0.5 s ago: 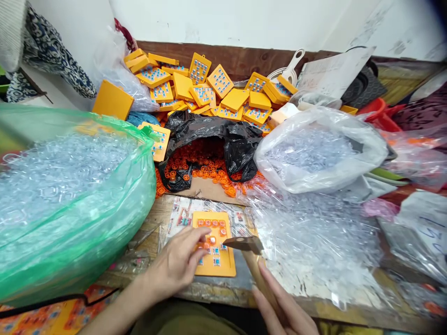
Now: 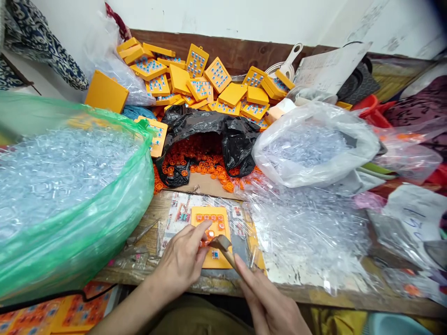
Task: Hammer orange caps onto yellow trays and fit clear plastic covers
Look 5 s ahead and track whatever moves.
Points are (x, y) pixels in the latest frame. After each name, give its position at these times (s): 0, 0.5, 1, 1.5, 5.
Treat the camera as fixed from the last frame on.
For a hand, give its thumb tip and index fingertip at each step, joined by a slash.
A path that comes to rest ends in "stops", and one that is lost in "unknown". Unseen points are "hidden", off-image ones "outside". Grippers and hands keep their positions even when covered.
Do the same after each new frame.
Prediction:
wooden-handled hammer: (244, 279) (273, 266) (272, 265) (263, 253) hidden
left hand: (203, 247)/(212, 223) (191, 175)/(196, 174) (210, 183)/(214, 180) (211, 190)/(216, 190) (197, 257)/(191, 239)
right hand: (248, 287)/(235, 259) (265, 260)/(271, 239) (261, 260)/(268, 240) (256, 250)/(259, 226) unknown

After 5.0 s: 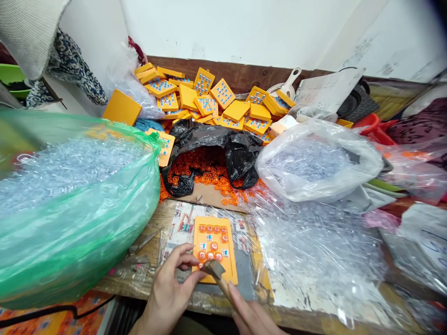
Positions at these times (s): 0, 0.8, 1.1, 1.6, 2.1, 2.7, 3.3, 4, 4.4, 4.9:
wooden-handled hammer: hidden hidden (272, 282) (263, 258) (258, 240) stops
short clear plastic cover: hidden hidden hidden hidden hidden hidden (232, 246) (237, 247) (240, 250) (237, 256)
left hand: (200, 270)/(194, 250) (220, 199)/(224, 202) (213, 208)/(219, 203) (202, 211)/(205, 204) (204, 218)/(206, 212) (188, 233)/(188, 222) (200, 249)/(195, 229) (206, 241)/(198, 223) (212, 244)/(200, 222) (208, 255)/(202, 234)

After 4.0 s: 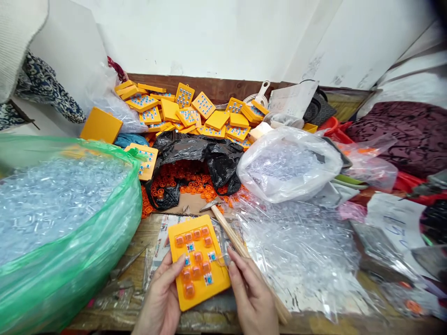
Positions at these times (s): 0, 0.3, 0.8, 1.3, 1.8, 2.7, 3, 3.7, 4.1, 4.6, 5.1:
yellow tray with orange caps: (199, 262) (199, 260) (202, 263) (188, 266) (197, 258) (201, 260) (198, 263) (199, 267) (195, 258) (197, 245) (195, 244)
long clear plastic cover: hidden hidden hidden hidden hidden hidden hidden hidden (242, 209) (238, 227) (207, 265)
short clear plastic cover: (222, 258) (225, 261) (220, 268) (205, 266) (211, 254) hidden hidden hidden (208, 256) (211, 245) (211, 245)
left hand: (189, 256)/(183, 237) (193, 258)/(184, 236) (189, 272)/(186, 248) (178, 263)/(172, 242) (183, 250)/(182, 236) (191, 244)/(192, 234) (189, 247)/(187, 237) (190, 248)/(187, 237) (185, 241)/(184, 234) (198, 266)/(183, 226) (207, 270)/(185, 227)
right hand: (231, 269)/(227, 250) (227, 265)/(227, 255) (223, 266)/(228, 244) (211, 253)/(210, 234) (237, 201)/(237, 197) (209, 241)/(219, 239) (204, 243)/(216, 241) (205, 246)/(216, 244) (231, 224)/(234, 212) (242, 224)/(241, 212) (222, 269)/(217, 256)

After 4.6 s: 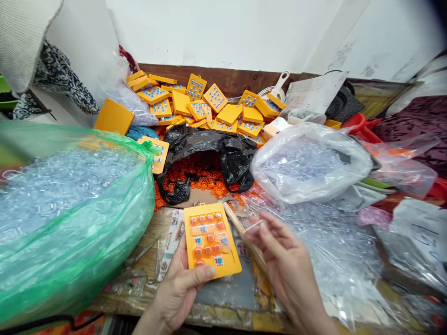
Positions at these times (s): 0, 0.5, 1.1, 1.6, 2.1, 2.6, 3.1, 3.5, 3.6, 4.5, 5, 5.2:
yellow tray with orange caps: (212, 242) (211, 241) (201, 241) (189, 250) (212, 251) (217, 243) (207, 243) (206, 266) (204, 269) (231, 260) stops
long clear plastic cover: (253, 226) (221, 263) (212, 259) (200, 273) (223, 272) (225, 263) (213, 263) (212, 280) (210, 283) hidden hidden hidden
short clear plastic cover: (224, 242) (226, 242) (216, 245) (203, 250) (225, 253) (229, 244) (219, 243) hidden hidden hidden hidden hidden
oblong clear plastic cover: hidden hidden hidden hidden hidden hidden hidden hidden (85, 196) (227, 245) (222, 245) (222, 244)
left hand: (213, 263)/(195, 222) (223, 268)/(197, 223) (220, 259)/(193, 234) (205, 266)/(180, 234) (227, 264)/(199, 230) (210, 233)/(206, 226) (199, 234)/(196, 227) (192, 245)/(194, 236) (188, 247)/(191, 237) (216, 244)/(215, 235) (210, 244)/(208, 235) (212, 243)/(212, 233)
right hand: (258, 224)/(256, 211) (235, 267)/(232, 254) (221, 261)/(230, 247) unknown

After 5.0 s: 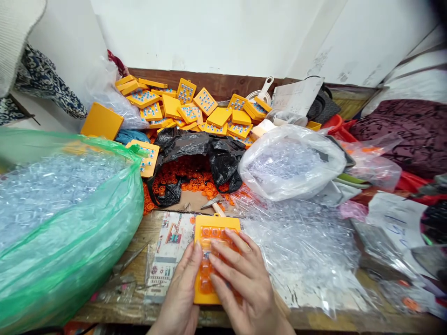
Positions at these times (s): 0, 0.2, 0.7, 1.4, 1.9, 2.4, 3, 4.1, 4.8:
yellow tray with orange caps: (217, 260) (217, 260) (212, 264) (207, 259) (203, 259) (199, 268) (155, 262) (149, 247) (149, 247)
yellow tray with blue switches: (144, 157) (144, 157) (144, 157) (144, 157) (144, 157) (144, 157) (144, 157) (164, 140) (213, 269)
long clear plastic cover: hidden hidden hidden (214, 286) (211, 285) hidden hidden hidden (150, 281)
short clear plastic cover: hidden hidden hidden (223, 260) (220, 259) hidden hidden (162, 262) (162, 262)
oblong clear plastic cover: (210, 246) (211, 244) (209, 247) (200, 244) (198, 244) (198, 256) (153, 247) (148, 247) (148, 247)
left hand: (199, 245)/(199, 236) (200, 244)/(202, 234) (201, 247)/(199, 236) (200, 249)/(195, 232) (198, 248)/(190, 230) (188, 250)/(190, 237) (147, 260)/(141, 237) (205, 248)/(202, 231) (196, 247)/(184, 236)
right hand: (221, 272)/(208, 260) (221, 279)/(209, 260) (218, 275)/(202, 263) (238, 262)/(234, 239) (229, 245)/(218, 224) (212, 249)/(221, 225) (214, 251)/(216, 226) (164, 130)/(173, 121) (211, 238)/(212, 224)

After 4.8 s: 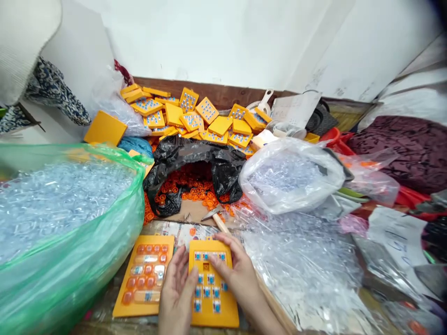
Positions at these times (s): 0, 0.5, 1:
yellow tray with blue switches: (212, 283) (207, 262) (207, 250)
right hand: (211, 251)/(212, 236) (205, 252)/(205, 234) (225, 152)/(231, 141)

